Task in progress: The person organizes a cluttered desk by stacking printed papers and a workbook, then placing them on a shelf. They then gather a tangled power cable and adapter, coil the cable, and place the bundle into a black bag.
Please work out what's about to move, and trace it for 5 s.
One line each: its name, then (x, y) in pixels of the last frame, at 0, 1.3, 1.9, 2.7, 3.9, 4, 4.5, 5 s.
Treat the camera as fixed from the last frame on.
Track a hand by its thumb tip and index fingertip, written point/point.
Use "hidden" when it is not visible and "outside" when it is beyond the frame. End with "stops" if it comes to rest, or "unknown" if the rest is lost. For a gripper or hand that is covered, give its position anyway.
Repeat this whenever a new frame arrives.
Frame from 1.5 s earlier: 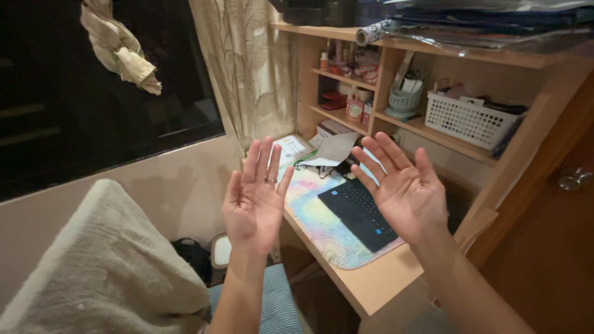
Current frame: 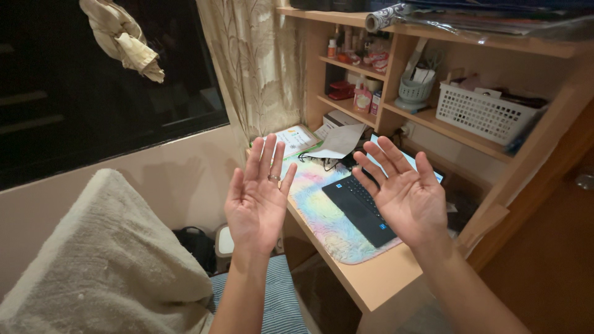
white printed paper sheets: (338, 143) (338, 143) (338, 143) (338, 143) (349, 152) (345, 154) (358, 179) (352, 208)
left hand: (237, 167)/(260, 137) (246, 169)/(269, 139) (274, 195)/(294, 177) (343, 215)/(356, 210) (332, 175)/(338, 177) (331, 174)/(335, 182) (336, 206)/(335, 204) (330, 214)/(330, 219)
right hand: (423, 150)/(381, 140) (429, 153)/(388, 142) (399, 191)/(372, 185) (384, 222)/(376, 218) (358, 177)/(360, 178) (361, 179)/(361, 178) (378, 211)/(377, 215) (375, 229)/(375, 231)

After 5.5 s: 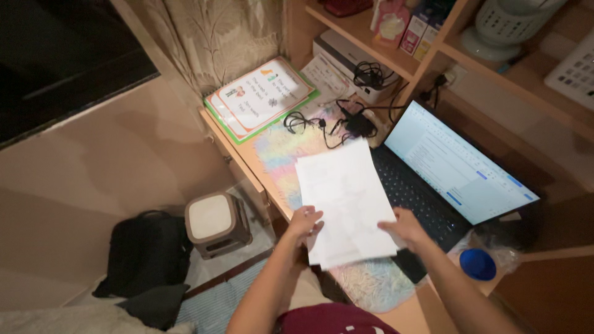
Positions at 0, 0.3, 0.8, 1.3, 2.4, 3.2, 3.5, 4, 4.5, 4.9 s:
white printed paper sheets: (345, 204) (345, 212) (331, 193) (334, 199) (345, 186) (346, 174) (347, 196) (364, 208) (387, 175) (400, 157)
Set-3 reading worksheet with colorful header: (328, 79) (328, 79) (328, 79) (328, 79) (328, 79) (320, 71) (325, 109) (330, 185) (342, 185) (352, 161)
left hand: (322, 212)/(315, 209) (306, 191)/(302, 187) (274, 128)/(276, 122) (263, 129)/(263, 124) (319, 116)/(320, 114) (306, 87)/(299, 79) (322, 146)/(327, 131) (347, 214)/(342, 211) (312, 181)/(306, 167) (309, 151)/(308, 139)
right hand: (379, 226)/(382, 219) (385, 225)/(387, 221) (347, 157)/(351, 150) (318, 150)/(319, 148) (373, 171)/(376, 169) (377, 157)/(378, 156) (367, 164)/(367, 162) (362, 193)/(364, 186) (374, 181)/(371, 177) (379, 171)/(385, 159)

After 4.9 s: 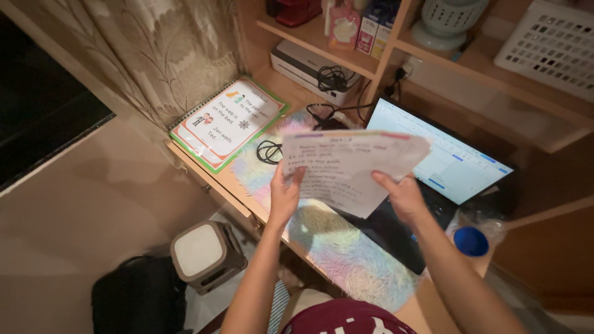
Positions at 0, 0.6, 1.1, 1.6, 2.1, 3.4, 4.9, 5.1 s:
white printed paper sheets: (394, 160) (377, 173) (390, 208) (404, 240) stops
Set-3 reading worksheet with colorful header: (345, 171) (330, 179) (289, 183) (321, 181) (298, 183) (321, 150) (362, 172) (364, 172)
green spiral-bound reading workbook: (228, 123) (228, 123) (228, 123) (228, 123) (228, 123) (193, 40) (294, 204) (294, 204)
left hand: (303, 170)/(299, 158) (280, 173)/(283, 171) (246, 189)/(252, 194) (280, 184)/(285, 181) (239, 170)/(234, 161) (96, 5)/(107, 7) (304, 198)/(309, 193) (308, 203)/(310, 195)
right hand: (376, 176)/(377, 162) (372, 183)/(372, 183) (399, 176)/(395, 164) (347, 176)/(346, 169) (330, 168)/(328, 172) (348, 158)/(346, 155) (390, 182)/(388, 175) (390, 181)/(389, 175)

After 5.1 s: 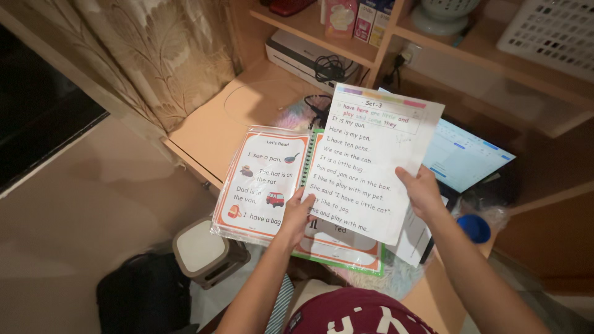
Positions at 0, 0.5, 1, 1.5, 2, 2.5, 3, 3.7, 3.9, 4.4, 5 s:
Set-3 reading worksheet with colorful header: (371, 162) (436, 142) (448, 125) (435, 117) (454, 106) (449, 105) (378, 133) (356, 120) (357, 96) (305, 93) (271, 120)
green spiral-bound reading workbook: (299, 197) (303, 197) (308, 199) (304, 199) (305, 198) (303, 197) (305, 207) (316, 210) (318, 210) (318, 213) (310, 209)
left hand: (314, 196)/(315, 188) (370, 263)/(354, 210) (274, 201)/(260, 202) (372, 254)/(347, 207) (370, 269)/(351, 220) (328, 216)/(318, 209) (223, 194)/(220, 185) (286, 168)/(289, 154) (291, 168)/(292, 167) (291, 171)/(298, 156) (298, 158)/(299, 158)
right hand: (398, 171)/(397, 165) (452, 164)/(462, 152) (460, 154)/(471, 142) (448, 146)/(455, 136) (462, 139)/(471, 128) (458, 133)/(467, 124) (394, 150)/(400, 140) (368, 138)/(374, 132) (369, 118)/(376, 109) (331, 107)/(333, 102) (299, 131)/(296, 136)

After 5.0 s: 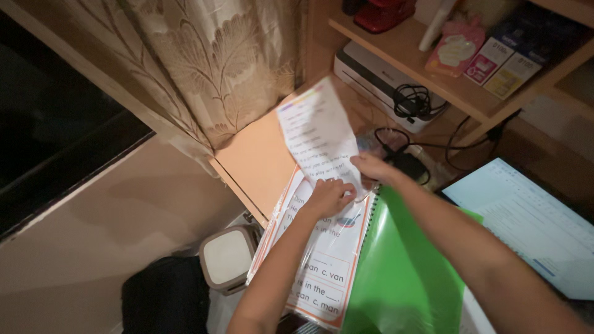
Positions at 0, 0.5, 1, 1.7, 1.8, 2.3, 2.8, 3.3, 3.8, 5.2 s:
Set-3 reading worksheet with colorful header: (322, 144) (335, 144) (340, 159) (339, 170) (336, 174) (328, 192) (318, 220) (314, 243) (304, 243) hidden
green spiral-bound reading workbook: (360, 260) (354, 261) (361, 266) (359, 263) (356, 262) (355, 262) (354, 261) (353, 267) (349, 257) (396, 278)
left hand: (352, 197)/(352, 196) (344, 192)/(343, 187) (317, 195)/(306, 191) (304, 181)/(302, 181) (303, 182)/(302, 182) (299, 182)/(298, 181) (298, 183)/(298, 180) (294, 182)/(281, 167) (280, 231)/(271, 226) (347, 250)/(347, 255)
right hand: (353, 161)/(348, 165) (354, 180)/(350, 175) (367, 182)/(366, 176) (367, 191)/(363, 179) (364, 186)/(363, 178) (364, 183)/(364, 177) (359, 184)/(359, 175) (362, 198)/(357, 190) (421, 274)/(444, 252) (444, 298)/(444, 273)

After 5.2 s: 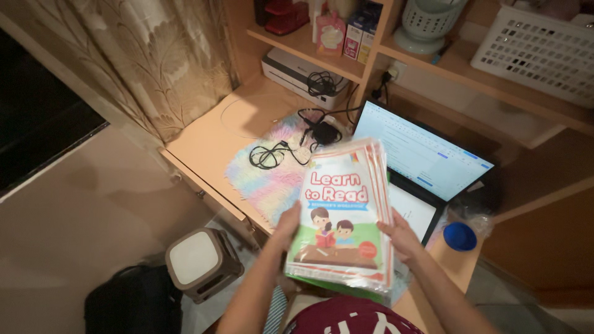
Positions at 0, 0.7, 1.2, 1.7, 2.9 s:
green spiral-bound reading workbook: (342, 219) (326, 174) (324, 183) (325, 203) (338, 137)
left hand: (299, 204)/(302, 212) (329, 195)/(346, 198) (316, 218)/(330, 218) (329, 232)/(331, 228) (277, 126)/(240, 92)
right hand: (378, 223)/(377, 207) (355, 184)/(359, 164) (352, 196)/(353, 181) (356, 207)/(356, 193) (403, 143)/(390, 130)

